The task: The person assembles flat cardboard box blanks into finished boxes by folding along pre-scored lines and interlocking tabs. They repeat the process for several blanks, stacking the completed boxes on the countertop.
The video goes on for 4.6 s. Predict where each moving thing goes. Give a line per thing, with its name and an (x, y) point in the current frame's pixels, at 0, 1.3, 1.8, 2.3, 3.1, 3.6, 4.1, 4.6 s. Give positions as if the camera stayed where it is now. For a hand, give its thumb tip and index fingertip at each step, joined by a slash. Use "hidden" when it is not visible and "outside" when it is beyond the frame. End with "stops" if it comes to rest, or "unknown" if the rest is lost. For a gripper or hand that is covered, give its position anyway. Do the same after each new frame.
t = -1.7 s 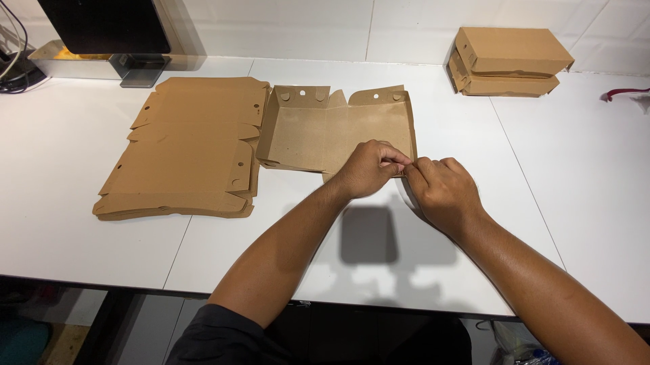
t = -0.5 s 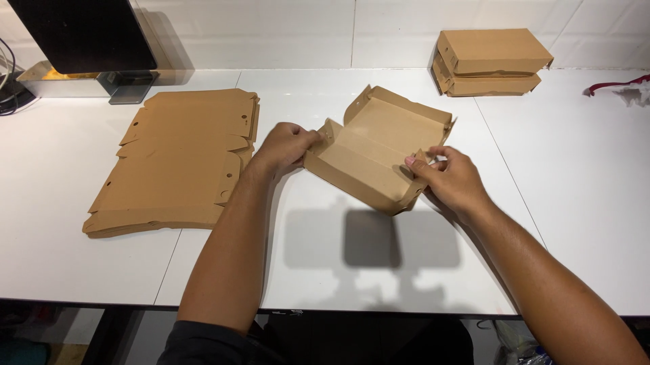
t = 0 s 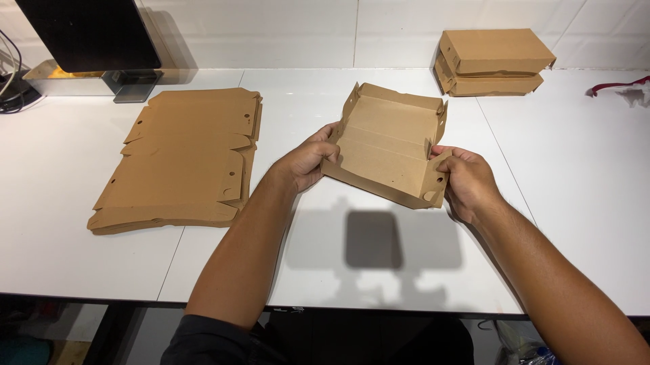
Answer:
brown cardboard clamshell box: (386, 146) (369, 130) (359, 159) (377, 154) (382, 136) (390, 115) (388, 130) (382, 135)
left hand: (333, 166)/(340, 124) (322, 127)/(319, 121) (331, 156)/(336, 130) (338, 180)/(344, 136) (342, 125)/(337, 104) (396, 192)/(367, 119) (402, 163)/(388, 124) (396, 163)/(384, 146)
right hand: (437, 171)/(430, 150) (447, 143)/(435, 131) (443, 161)/(428, 148) (426, 169)/(425, 144) (425, 179)/(408, 165) (415, 186)/(404, 160) (407, 184)/(396, 163) (390, 191)/(413, 131)

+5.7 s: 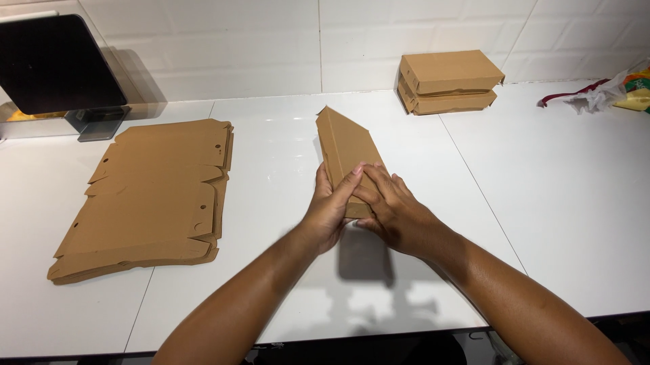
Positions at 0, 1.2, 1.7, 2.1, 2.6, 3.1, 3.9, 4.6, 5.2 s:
brown cardboard clamshell box: (350, 160) (443, 52) (461, 53) stops
brown cardboard box blank: (147, 195) (147, 195) (147, 195) (147, 195) (152, 193) (147, 195) (134, 170) (181, 103) (108, 72)
brown cardboard box blank: hidden hidden hidden hidden hidden hidden (164, 233) (164, 233) (206, 196)
left hand: (352, 161)/(338, 156) (358, 221)/(347, 192) (350, 209)/(346, 190) unknown
right hand: (358, 224)/(349, 187) (472, 71)/(479, 53) (406, 107)/(410, 74) (369, 191)/(386, 167) (372, 196)/(389, 173) (373, 198)/(390, 172) (373, 199)/(389, 171) (373, 205)/(382, 169) (190, 232)/(220, 185)

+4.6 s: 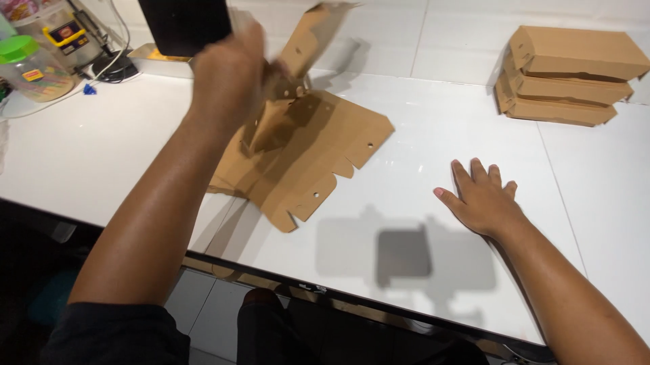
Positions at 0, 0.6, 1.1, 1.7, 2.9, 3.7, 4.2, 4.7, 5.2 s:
brown cardboard box blank: (289, 61) (230, 27) (9, 82) outside (430, 128) (421, 133) (418, 132) (429, 136) (431, 133)
brown cardboard box blank: (310, 157) (296, 143) (252, 147) (244, 132) stops
left hand: (276, 72)/(257, 60) (147, 49)/(142, 55) outside outside (366, 147)/(337, 128) (443, 199)/(434, 202) (429, 187)/(427, 184) (423, 193)/(439, 184) (424, 200)/(441, 187)
right hand: (436, 190)/(455, 159) (273, 171)/(302, 140) (228, 190)/(253, 142) (247, 159)/(249, 151) (484, 177)/(498, 153) (448, 196)/(446, 193) (438, 192)/(438, 195) (437, 193)/(440, 198) (429, 195)/(430, 193)

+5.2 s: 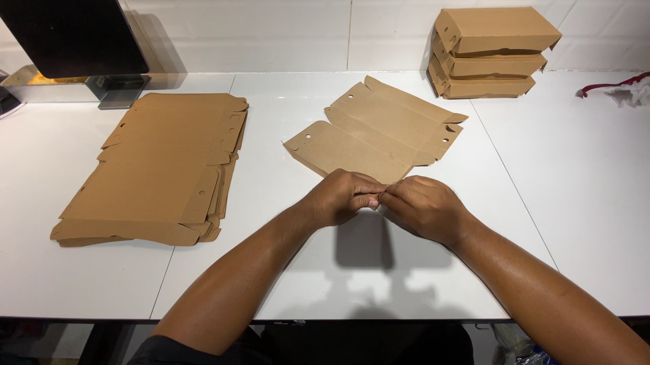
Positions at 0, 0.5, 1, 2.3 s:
brown cardboard box blank: (374, 134) (372, 136) (330, 136) (320, 153)
left hand: (379, 203)/(393, 186) (302, 166)/(307, 162) (388, 194)/(395, 163) (394, 171)/(392, 174)
right hand: (384, 198)/(384, 196) (377, 205)/(375, 186) (386, 195)/(384, 175) (407, 196)/(409, 197)

